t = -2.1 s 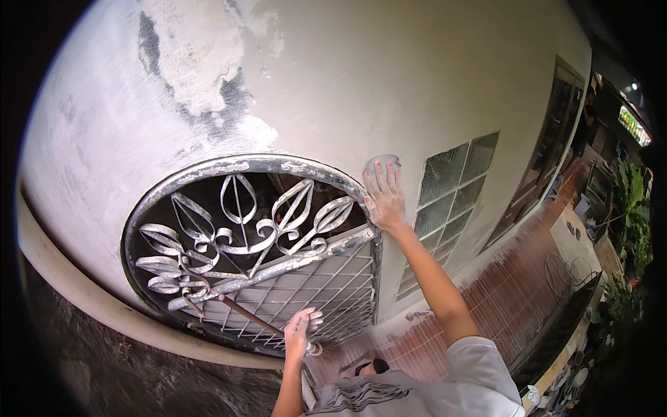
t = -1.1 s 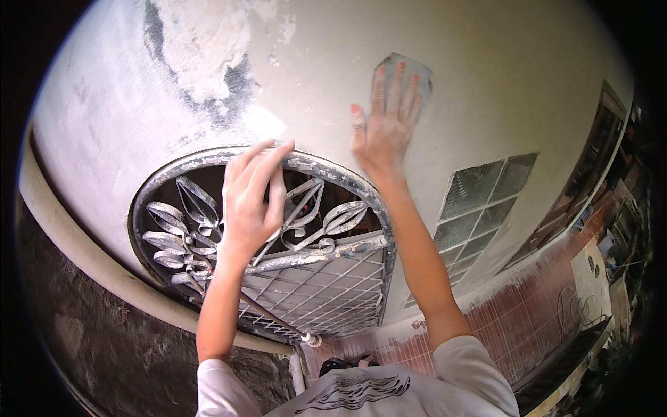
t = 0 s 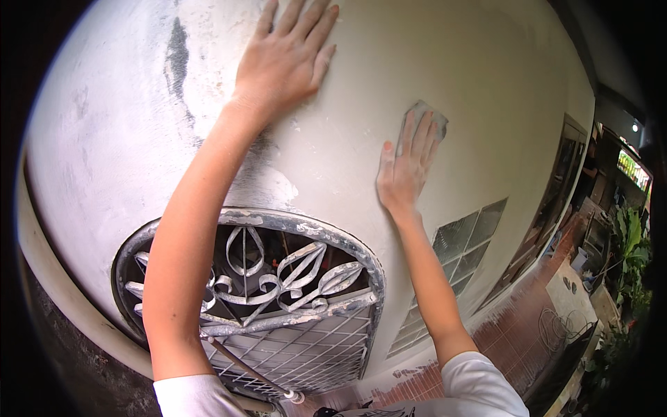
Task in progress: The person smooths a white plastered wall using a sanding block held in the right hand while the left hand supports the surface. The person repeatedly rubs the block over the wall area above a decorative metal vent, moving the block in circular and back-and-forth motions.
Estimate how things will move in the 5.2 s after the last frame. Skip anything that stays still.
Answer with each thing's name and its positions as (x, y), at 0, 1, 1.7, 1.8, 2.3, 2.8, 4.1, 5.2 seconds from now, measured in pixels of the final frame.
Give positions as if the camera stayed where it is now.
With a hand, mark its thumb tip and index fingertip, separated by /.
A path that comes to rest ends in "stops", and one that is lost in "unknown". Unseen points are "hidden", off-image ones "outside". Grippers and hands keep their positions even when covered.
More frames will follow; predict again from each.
gray sanding block: (426, 125) outside (490, 12) (504, 42) (420, 125) hidden (411, 339) (257, 183)
left hand: (326, 48)/(333, 10) (324, 186)/(325, 144) (311, 196)/(320, 160) (309, 195)/(318, 157) (346, 201)/(350, 158) (357, 264)/(374, 237) (407, 326)/(407, 321) (235, 216)/(270, 196)
right hand: (384, 143)/(408, 112) (347, 3)/outside (469, 4)/outside (487, 28)/(498, 18) (392, 149)/(407, 114) (382, 1)/outside (421, 332)/(407, 328) (402, 363)/(397, 358)

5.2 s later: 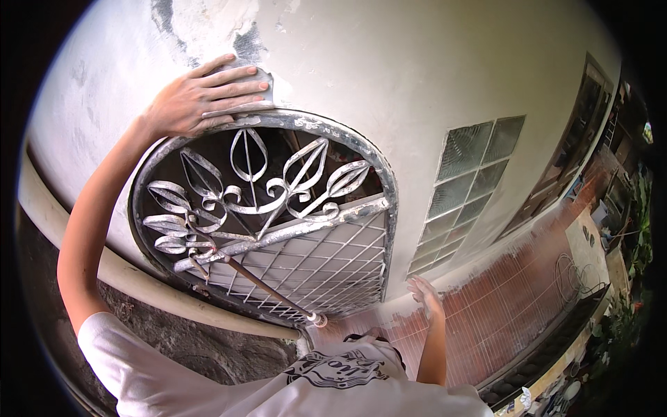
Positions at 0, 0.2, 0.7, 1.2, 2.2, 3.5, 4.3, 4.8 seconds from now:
gray sanding block: (253, 90) (298, 101) (413, 160) (301, 119) (434, 228) (368, 183) (417, 43) (463, 91)
left hand: (236, 124)/(267, 100) (278, 129)/(310, 111) (402, 177)/(416, 174) (282, 144)/(307, 123) (423, 232)/(436, 227) (297, 253)/(296, 250) (308, 240)/(311, 234) (343, 219)/(348, 213)
right hand: (417, 281)/(414, 276) (396, 288)/(392, 284) (411, 311)/(406, 308) (412, 261)/(406, 262) (431, 254)/(438, 240) (364, 197)/(366, 175) (397, 54)/(416, 26) (448, 86)/(474, 80)

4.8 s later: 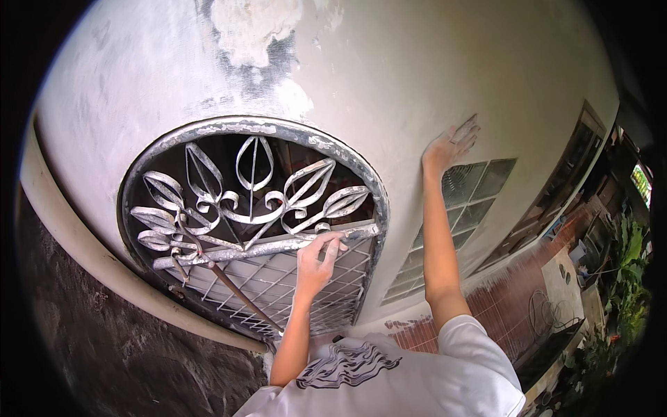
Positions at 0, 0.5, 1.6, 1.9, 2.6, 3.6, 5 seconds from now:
gray sanding block: (465, 130) (483, 94) (487, 80) (458, 97) (474, 33) (327, 27) hidden
left hand: (336, 241)/(340, 234) (387, 100)/(405, 70) (356, 40)/(375, 14) (352, 34)/(374, 6) (354, 89)/(380, 71) (226, 72)/(233, 36) (196, 92)/(197, 55)
right hand: (452, 124)/(476, 121) (472, 91)/(493, 82) (476, 79)/(493, 75) (442, 98)/(466, 84) (459, 30)/(480, 29) (300, 44)/(328, 5) unknown

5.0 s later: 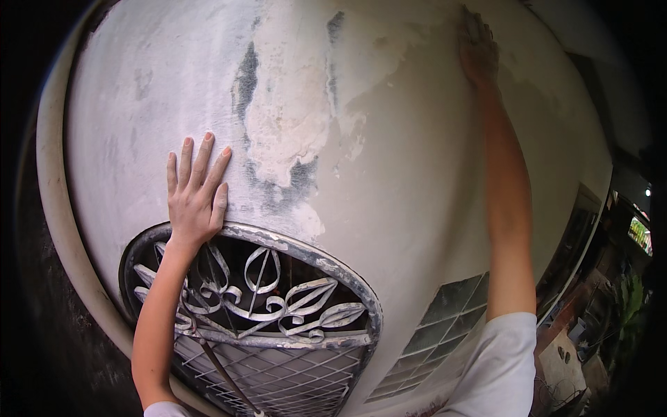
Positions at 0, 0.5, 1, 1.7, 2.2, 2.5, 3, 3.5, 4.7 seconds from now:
gray sanding block: (471, 23) (457, 22) (451, 13) (333, 68) (322, 1) (277, 1) (283, 40) (291, 87) (287, 87)
left hand: (219, 184)/(226, 148) (343, 201)/(371, 172) (295, 132)/(321, 103) (268, 92)/(278, 53) (284, 112)/(273, 70) (299, 144)/(291, 99) (288, 179)/(292, 142) (247, 180)/(253, 145) (145, 192)/(147, 164)
right hand: (458, 29)/(471, 10) (436, 17)/(458, 2) (433, 13)/outside (306, 93)/(314, 49) (295, 17)/outside (253, 23)/outside outside (269, 115)/(272, 70) (258, 106)/(275, 63)

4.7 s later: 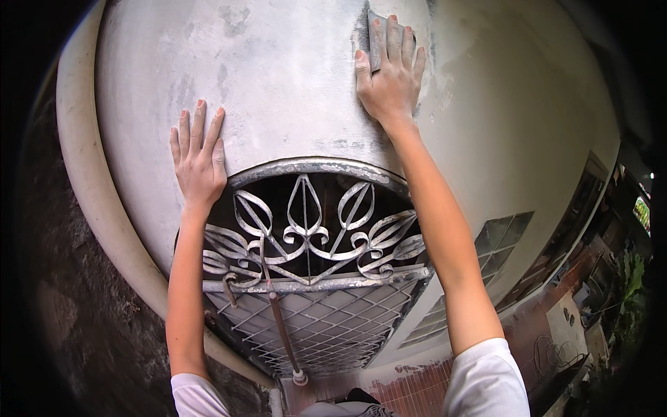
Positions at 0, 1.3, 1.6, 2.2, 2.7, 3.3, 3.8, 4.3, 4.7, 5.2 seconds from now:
gray sanding block: (386, 44) (392, 66) (391, 126) (399, 339) (393, 346) (418, 340) (414, 341) (411, 322) (397, 114) outside
left hand: (217, 140)/(222, 109) (180, 147)/(173, 117) (174, 143)/(164, 115) (243, 119)/(231, 88) (390, 109)/(411, 87) (373, 5)/outside (390, 167)/(397, 133) (420, 318)/(415, 320) (383, 131)/(415, 95) outside
right hand: (356, 56)/(374, 21) (374, 85)/(376, 50) (376, 147)/(376, 112) (393, 345)/(395, 337) (394, 347)/(391, 344) (417, 341)/(412, 339) (419, 344)/(412, 342) (408, 328)/(400, 313) (420, 323)/(412, 306) (406, 325)/(397, 323)

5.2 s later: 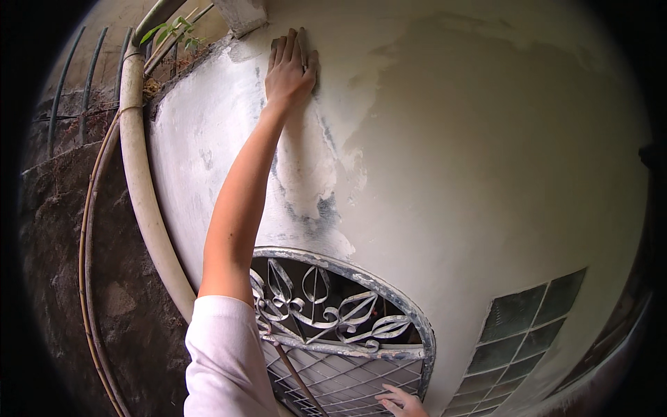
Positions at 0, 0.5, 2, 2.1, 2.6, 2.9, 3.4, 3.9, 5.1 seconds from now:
gray sanding block: (298, 50) (276, 27) (344, 376) (342, 382) (317, 400) (333, 388) (368, 316) (333, 164) (347, 161)
left hand: (314, 53)/(296, 29) (285, 28)/(271, 14) (340, 372)/(346, 371) (336, 380)/(343, 379) (316, 398)/(323, 391) (333, 381)/(333, 369) (253, 181)/(254, 159) (234, 152)/(239, 130) (231, 152)/(232, 128)
right hand: (384, 401)/(378, 396) (402, 399)/(405, 385) (342, 408)/(359, 395) (341, 408)/(360, 394) (314, 400)/(325, 384) (330, 391)/(344, 378) (358, 319)/(387, 297) (320, 179)/(325, 144) (329, 179)/(340, 142)

